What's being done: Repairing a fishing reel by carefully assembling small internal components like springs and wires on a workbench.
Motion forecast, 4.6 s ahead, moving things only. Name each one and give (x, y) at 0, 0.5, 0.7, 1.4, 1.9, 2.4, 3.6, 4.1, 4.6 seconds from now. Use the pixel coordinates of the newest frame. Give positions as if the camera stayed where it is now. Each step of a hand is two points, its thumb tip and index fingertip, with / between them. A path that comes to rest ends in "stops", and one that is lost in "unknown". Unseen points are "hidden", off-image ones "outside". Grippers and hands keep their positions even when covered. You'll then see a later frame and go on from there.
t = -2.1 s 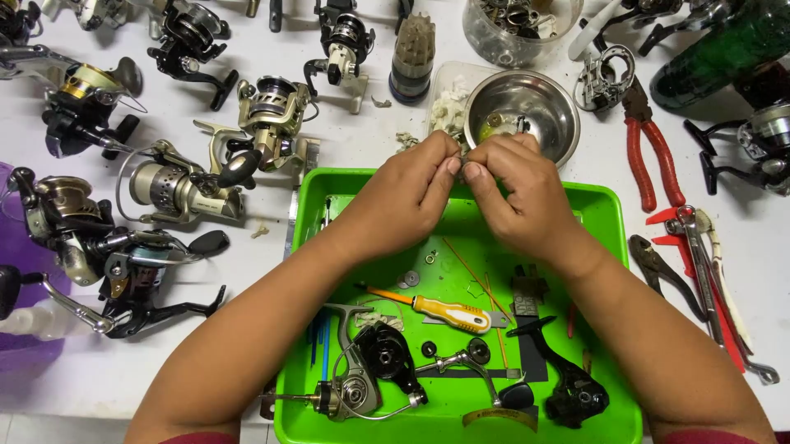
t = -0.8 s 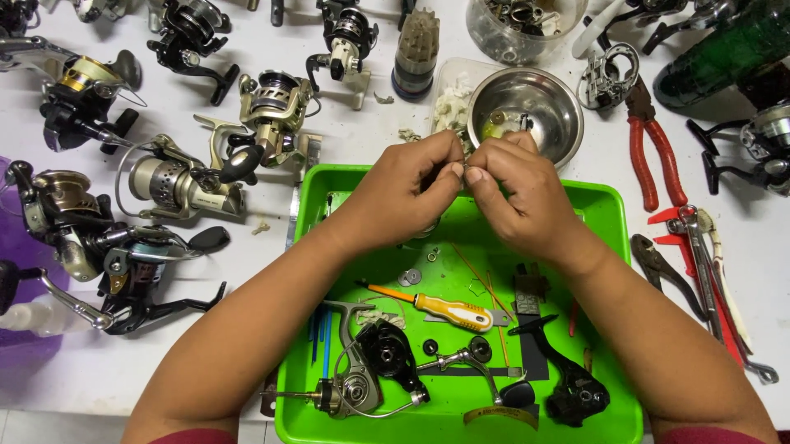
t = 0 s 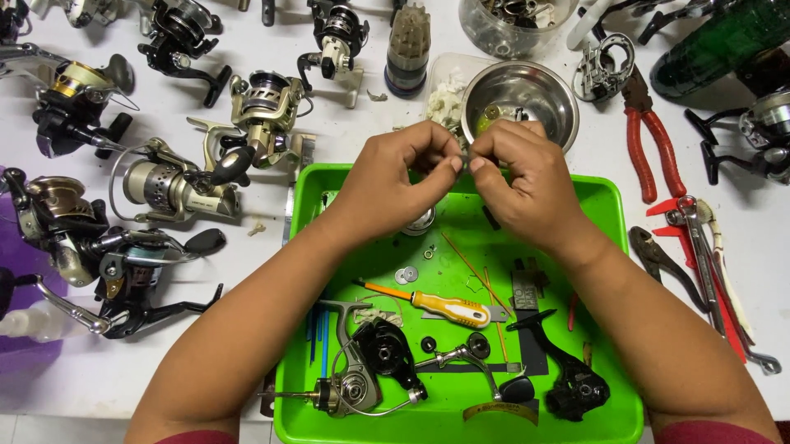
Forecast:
left hand: (450, 162)/(457, 161) (452, 158)/(454, 163) (451, 159)/(453, 165) (447, 157)/(449, 167) (449, 142)/(452, 162) (452, 152)/(456, 158) (456, 167)/(453, 178) (456, 173)/(451, 178) (458, 166)/(452, 178)

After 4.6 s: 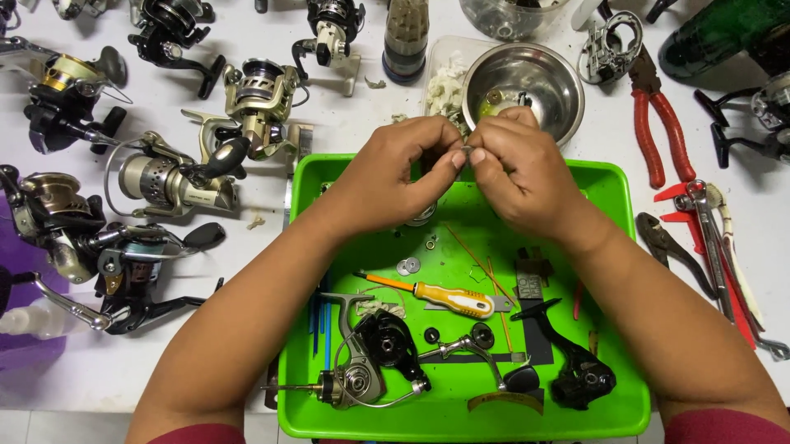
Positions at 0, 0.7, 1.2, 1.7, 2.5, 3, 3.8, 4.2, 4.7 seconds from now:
small dark round washer: (467, 150) (461, 128) (466, 141) (470, 135) (465, 137) (466, 129) (458, 146) stops
left hand: (459, 153)/(453, 166) (450, 126)/(451, 139) (456, 136)/(459, 142) (454, 138)/(457, 142) (451, 136)/(455, 137) (449, 129)/(455, 132) (448, 149)/(451, 155) stops
right hand: (473, 152)/(475, 167) (467, 139)/(467, 146) (481, 130)/(473, 146) (468, 141)/(470, 149) (466, 138)/(460, 146) (468, 133)/(458, 141) (464, 146)/(461, 157) (465, 145)/(461, 155) (459, 143)/(455, 161)

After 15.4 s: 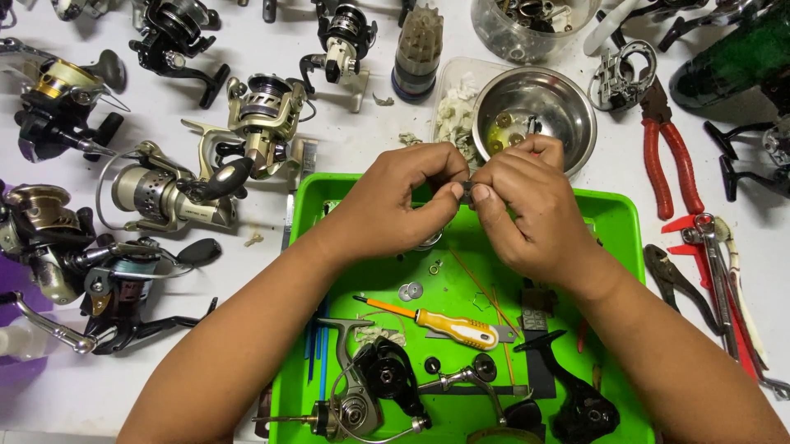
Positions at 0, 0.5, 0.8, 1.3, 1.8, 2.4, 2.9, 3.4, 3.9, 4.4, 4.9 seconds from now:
small dark round washer: (467, 190) (471, 174) (472, 169) (471, 180) (476, 182) (474, 186) (470, 191) (470, 192) (473, 186) stops
left hand: (460, 186)/(457, 195) (457, 168)/(458, 180) (457, 166)/(458, 177) (460, 174)/(460, 189) (465, 189)/(467, 192) (464, 186)/(462, 199) (461, 186)/(456, 204) (460, 187)/(457, 204) (460, 186)/(453, 203) (463, 181)/(462, 201) (462, 183)/(460, 200)
right hand: (478, 183)/(476, 203) (481, 173)/(475, 189) (478, 171)/(476, 187) (480, 173)/(477, 200) (485, 175)/(492, 204) (480, 183)/(490, 210) (477, 186)/(480, 211) (476, 189)/(478, 208) (480, 186)/(482, 208) stops

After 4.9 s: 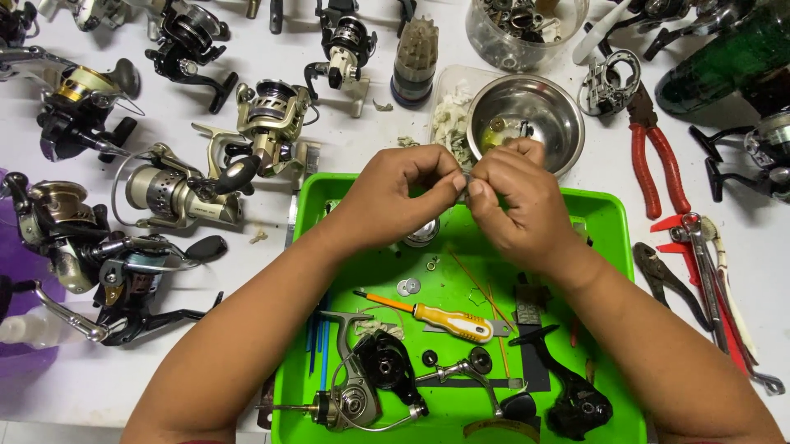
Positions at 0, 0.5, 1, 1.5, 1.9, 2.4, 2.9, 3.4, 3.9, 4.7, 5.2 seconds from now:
small dark round washer: (468, 180) (466, 170) (465, 169) (467, 173) (469, 184) (464, 161) (469, 168) (467, 171) (464, 176) (466, 187) (466, 187)
left hand: (457, 179)/(455, 195) (455, 177)/(457, 181) (455, 174)/(457, 174) (459, 182)/(458, 185) (455, 183)/(458, 192) (450, 161)/(453, 168) (452, 172)/(455, 180) (456, 173)/(459, 177) (450, 178)/(450, 185) (455, 186)/(455, 195) (456, 186)/(452, 195)
right hand: (473, 178)/(479, 203) (473, 175)/(473, 195) (473, 169)/(472, 197) (473, 171)/(473, 201) (471, 181)/(482, 208) (470, 164)/(466, 174) (466, 174)/(472, 179) (470, 174)/(477, 183) (463, 176)/(475, 196) (469, 183)/(484, 205) (468, 185)/(481, 204)

